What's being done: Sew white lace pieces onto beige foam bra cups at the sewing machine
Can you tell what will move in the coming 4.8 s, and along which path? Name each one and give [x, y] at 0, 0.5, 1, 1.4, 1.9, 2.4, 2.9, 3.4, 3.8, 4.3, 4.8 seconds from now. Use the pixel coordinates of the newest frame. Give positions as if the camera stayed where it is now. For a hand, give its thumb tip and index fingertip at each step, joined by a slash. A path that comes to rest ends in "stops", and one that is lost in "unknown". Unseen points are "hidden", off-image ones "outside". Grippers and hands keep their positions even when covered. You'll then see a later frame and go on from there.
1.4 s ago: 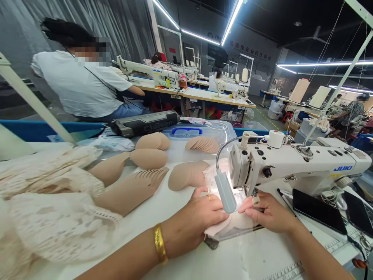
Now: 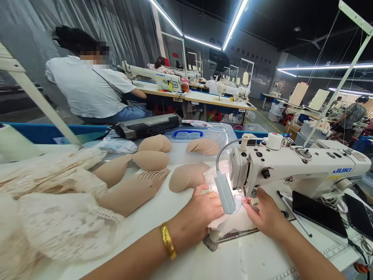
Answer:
beige foam cup covered with white lace: [228, 216] [229, 213] [228, 206] [228, 206] [219, 193] [216, 180] [194, 167] [221, 213] [226, 212] [224, 212] [216, 205]
left hand: [214, 221]/[231, 214] [215, 218]/[224, 217] [221, 228]/[219, 238] [220, 217]/[224, 225] [220, 178]/[222, 183] [218, 156]/[214, 154] [183, 155]/[186, 147] [207, 221]/[212, 233] [223, 210]/[227, 218] [223, 206]/[226, 213] [207, 218]/[211, 226]
right hand: [247, 204]/[243, 206] [248, 204]/[244, 208] [244, 223]/[236, 232] [244, 216]/[237, 224] [244, 210]/[239, 216] [243, 209]/[236, 211] [243, 207]/[236, 209] [243, 208]/[237, 208] [243, 208]/[237, 209] [244, 208]/[238, 211] [226, 229]/[221, 237]

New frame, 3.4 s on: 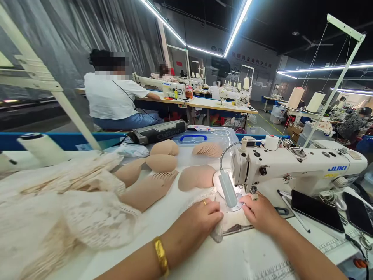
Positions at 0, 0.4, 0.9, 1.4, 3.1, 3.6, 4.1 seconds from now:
beige foam cup covered with white lace: [224, 210] [229, 209] [227, 209] [220, 203] hidden hidden hidden
black thread snips: [281, 211] [281, 211] [281, 211] [281, 211] [281, 211] [243, 242] [229, 266]
left hand: [212, 217]/[217, 228] [227, 208]/[230, 214] [226, 204]/[229, 211] [212, 215]/[216, 223] unknown
right hand: [245, 205]/[239, 206] [245, 206]/[239, 207] [246, 206]/[241, 209] [230, 224]/[225, 232] [276, 228]/[267, 220] [248, 245]/[245, 244] [235, 260]/[241, 274]

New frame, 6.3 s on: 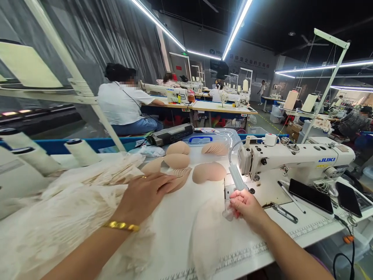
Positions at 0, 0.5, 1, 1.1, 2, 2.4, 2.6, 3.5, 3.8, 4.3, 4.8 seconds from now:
white lace piece: [213, 229] [214, 227] [213, 242] [214, 228] [235, 206] [238, 206] [238, 206] [237, 205] [237, 205] [233, 202] [223, 221]
beige foam bra cup: [177, 179] [210, 208] [213, 234] [216, 222] [234, 204] [237, 204] [238, 204] [238, 202] [238, 202] [236, 201] [224, 221]
left hand: [176, 176]/[176, 180] [212, 231]/[220, 233] [215, 231]/[213, 222] [217, 213]/[209, 212] [229, 208]/[229, 214] [232, 207]/[237, 208] [232, 206]/[238, 207] [233, 201]/[239, 200] [234, 199]/[236, 201] [234, 190]/[236, 194] [214, 223]/[218, 221]
right hand: [228, 199]/[231, 199] [224, 208]/[229, 199] [232, 224]/[227, 209] [238, 209]/[232, 201] [246, 204]/[239, 211] [249, 205]/[242, 212] [250, 204]/[242, 211] [250, 201]/[245, 205] [249, 200]/[245, 204] [247, 200]/[242, 204] [226, 231]/[231, 207]

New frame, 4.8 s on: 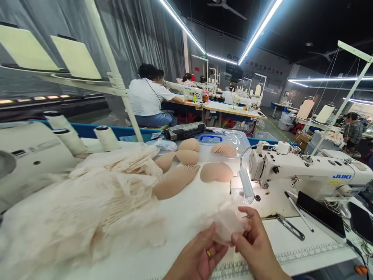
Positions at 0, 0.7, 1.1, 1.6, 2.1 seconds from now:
white lace piece: [228, 226] [232, 238] [235, 236] [239, 233] [242, 227]
beige foam bra cup: [229, 226] [234, 238] [235, 236] [240, 236] [243, 216]
left hand: [220, 226]/[223, 224] [226, 223]/[230, 215] [225, 220]/[228, 217] [242, 264]/[241, 264] [231, 226]/[232, 234]
right hand: [230, 237]/[236, 211] [246, 241]/[251, 213] [244, 240]/[251, 213] [247, 241]/[246, 220] [256, 207]/[247, 214]

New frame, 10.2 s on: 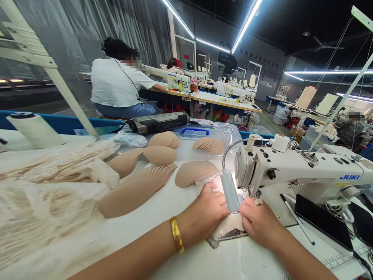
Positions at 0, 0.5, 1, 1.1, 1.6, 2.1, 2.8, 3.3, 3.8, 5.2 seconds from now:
white lace piece: [228, 216] [217, 198] [217, 197] [217, 191] stops
beige foam bra cup: [228, 212] [220, 186] [222, 192] [223, 188] stops
white lace piece: hidden hidden outside outside outside outside [180, 264] [189, 251] [193, 254] [197, 251]
beige foam bra cup: hidden hidden hidden hidden hidden hidden [196, 174] [196, 174] [200, 173] [192, 268]
left hand: [223, 210]/[227, 217] [226, 207]/[227, 212] outside/[79, 269] outside outside [201, 274]/[195, 274] [193, 208]/[189, 215] [196, 175]/[195, 167] [198, 172]/[195, 161] [195, 237]/[181, 240]
right hand: [248, 215]/[244, 223] [248, 214]/[241, 220] [249, 216]/[239, 218] [245, 220]/[238, 227] [201, 279]/[194, 248] outside/[194, 272] [199, 266]/[211, 253] [215, 223]/[215, 223] [213, 226]/[217, 220] [231, 239]/[223, 241]

